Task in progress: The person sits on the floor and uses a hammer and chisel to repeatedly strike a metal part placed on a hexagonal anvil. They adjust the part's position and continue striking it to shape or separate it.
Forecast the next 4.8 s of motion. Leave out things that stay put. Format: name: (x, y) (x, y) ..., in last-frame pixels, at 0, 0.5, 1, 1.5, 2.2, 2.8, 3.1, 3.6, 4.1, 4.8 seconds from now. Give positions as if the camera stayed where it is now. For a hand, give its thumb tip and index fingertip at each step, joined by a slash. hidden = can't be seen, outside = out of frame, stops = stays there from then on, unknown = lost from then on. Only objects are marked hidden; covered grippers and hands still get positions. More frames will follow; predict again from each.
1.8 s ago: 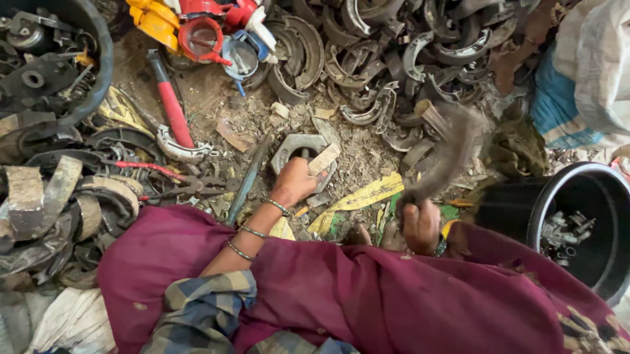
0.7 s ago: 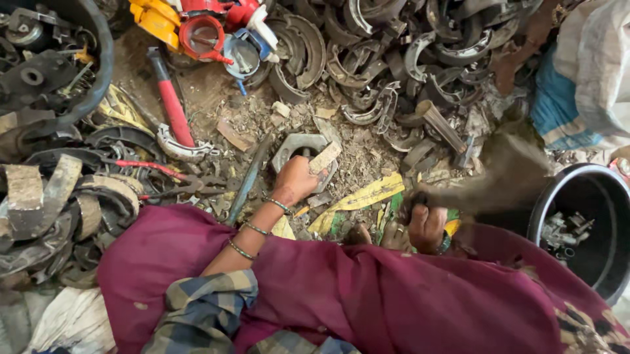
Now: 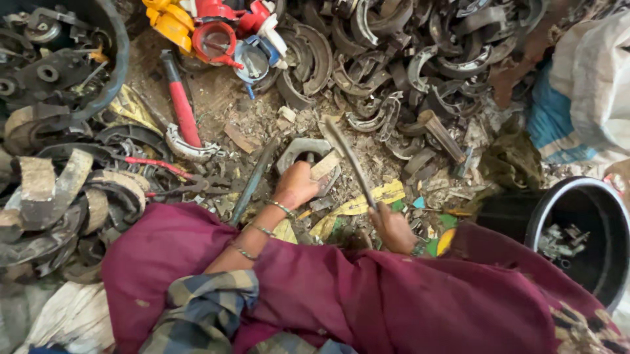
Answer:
curved machete blade: (355, 169) (361, 170) (355, 170) (355, 169) (372, 148) (429, 163) (367, 163) (361, 171) (358, 180) (358, 178)
brake shoe with tan lining: (326, 166) (329, 167) (329, 170) (330, 172) (330, 168) (330, 164) (329, 167) (326, 166) (318, 147) (328, 145)
left hand: (330, 179)/(316, 180) (328, 182)/(314, 182) (327, 184)/(316, 183) (325, 191)/(311, 186) (327, 184)/(310, 183) (325, 184)/(307, 184) (322, 185)/(309, 183) (325, 188)/(307, 183) (324, 154)/(324, 153) (333, 168)/(330, 149)
right hand: (373, 209)/(379, 212) (373, 208)/(380, 200) (370, 208)/(377, 207) (369, 205)/(376, 205) (386, 204)/(387, 205) (399, 204)/(403, 200) (374, 205)/(378, 204) (367, 213)/(375, 207) (363, 234)/(367, 219) (364, 227)/(366, 218)

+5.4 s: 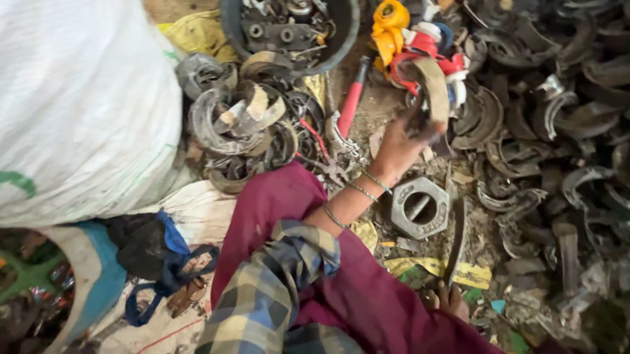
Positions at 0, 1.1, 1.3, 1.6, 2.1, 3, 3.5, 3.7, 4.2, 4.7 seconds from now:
curved machete blade: (457, 251) (455, 248) (462, 256) (483, 259) (470, 269) stops
brake shoe with tan lining: (432, 90) (245, 73) stops
grey metal brake shoe: (520, 209) (520, 209) (520, 209) (520, 209) (520, 209) (520, 209) (462, 254) (460, 258) (450, 225) (429, 220)
wooden-handled sledge hammer: (568, 258) (568, 258) (568, 258) (568, 258) (568, 258) (568, 258) (568, 258) (568, 258) (573, 258) (552, 255)
left hand: (445, 128)/(436, 96) (336, 64)/(311, 45) (354, 74)/(348, 63) (402, 109)/(394, 101) (421, 181)/(422, 162) (419, 189)/(422, 167) (454, 257)/(476, 224) (446, 263)/(459, 244) (440, 237)/(444, 217) (417, 233)/(418, 219)
right hand: (431, 283)/(441, 274) (436, 278)/(443, 277) (450, 290)/(465, 287) (487, 303)/(506, 309) (514, 305)/(521, 305) (508, 225)/(515, 215) (516, 254)/(513, 244) (512, 250)/(507, 241) (603, 273)/(579, 252) (578, 262)/(560, 253)

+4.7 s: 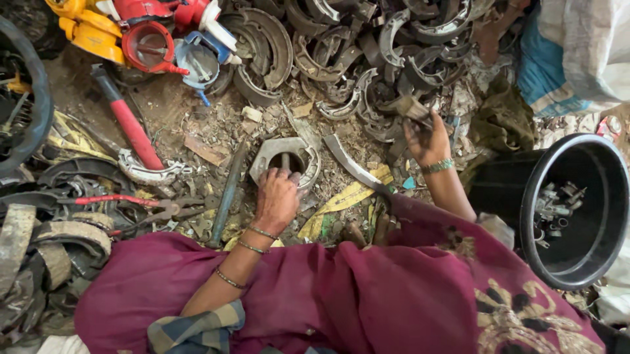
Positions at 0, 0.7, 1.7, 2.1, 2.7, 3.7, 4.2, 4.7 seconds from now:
wooden-handled sledge hammer: (417, 114) (431, 181) (428, 168) (348, 186) (347, 189) (509, 164) (388, 165) (348, 180)
left hand: (305, 192)/(297, 178) (309, 195)/(300, 175) (306, 201)/(297, 183) (302, 209)/(297, 199) (306, 208)/(300, 201) (308, 207)/(300, 190) stops
right hand: (435, 108)/(421, 109) (445, 183)/(427, 185) (411, 203)/(426, 183) (353, 221)/(362, 192) (352, 216)/(362, 193) (437, 201)/(446, 182) (386, 198)/(391, 190) (356, 201)/(365, 191)

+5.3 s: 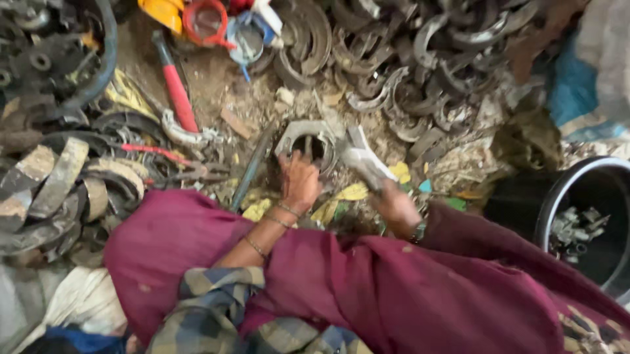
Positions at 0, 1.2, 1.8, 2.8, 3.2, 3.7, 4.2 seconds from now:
wooden-handled sledge hammer: (370, 172) (547, 197) (559, 190) (368, 179) (483, 174) (406, 173) (373, 183)
right hand: (374, 199)/(386, 181) (423, 190)/(427, 175) (471, 194)/(459, 168) (374, 209)/(376, 196) (426, 185)/(431, 176) (402, 194)/(405, 189) (379, 198)/(388, 192)

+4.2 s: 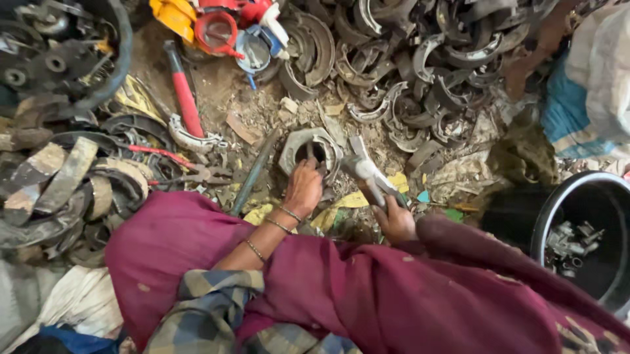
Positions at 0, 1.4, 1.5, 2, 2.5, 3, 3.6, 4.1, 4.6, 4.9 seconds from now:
grey metal brake shoe: (330, 154) (327, 143) (326, 146) (328, 144) (327, 141) (326, 139) (323, 142) (309, 140) stops
wooden-handled sledge hammer: (372, 187) (376, 177) (407, 171) (373, 185) (511, 214) (408, 163) (409, 174) stops
left hand: (319, 179)/(318, 177) (325, 169)/(325, 166) (327, 170)/(325, 167) (325, 163)/(323, 161) (327, 172)/(325, 163) (324, 170)/(325, 157) (320, 170)/(317, 142) (320, 219)/(317, 202) (299, 261)/(277, 244) (298, 285)/(272, 266)
right hand: (378, 201)/(387, 195) (381, 200)/(391, 196) (402, 201)/(409, 199) (377, 203)/(386, 198) (407, 195)/(414, 182) (416, 182)/(424, 178) (460, 180)/(456, 173) (472, 323)/(435, 290) (489, 339)/(448, 316) (466, 330)/(432, 312)

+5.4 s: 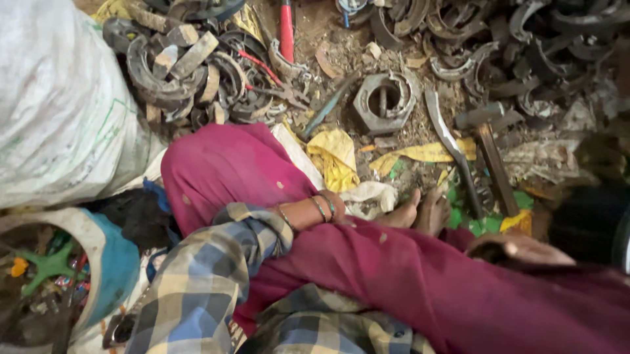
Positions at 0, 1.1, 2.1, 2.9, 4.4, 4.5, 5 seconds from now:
grey metal brake shoe: (402, 94) (402, 94) (402, 94) (402, 94) (402, 94) (424, 105) (428, 108)
wooden-handled sledge hammer: (492, 155) (492, 155) (492, 155) (492, 155) (492, 155) (515, 156) (512, 148)
left hand: (353, 228)/(338, 214) (397, 145)/(395, 140) (434, 203)/(429, 198) (441, 205)/(431, 186) (410, 135)/(407, 112) (412, 133)/(411, 116) (414, 135)/(411, 124)
right hand: (501, 251)/(470, 246) (424, 225)/(424, 208) (445, 258)/(434, 251) (444, 261)/(437, 257) (505, 188)/(532, 176) (505, 184)/(534, 172) (504, 180)/(514, 178)

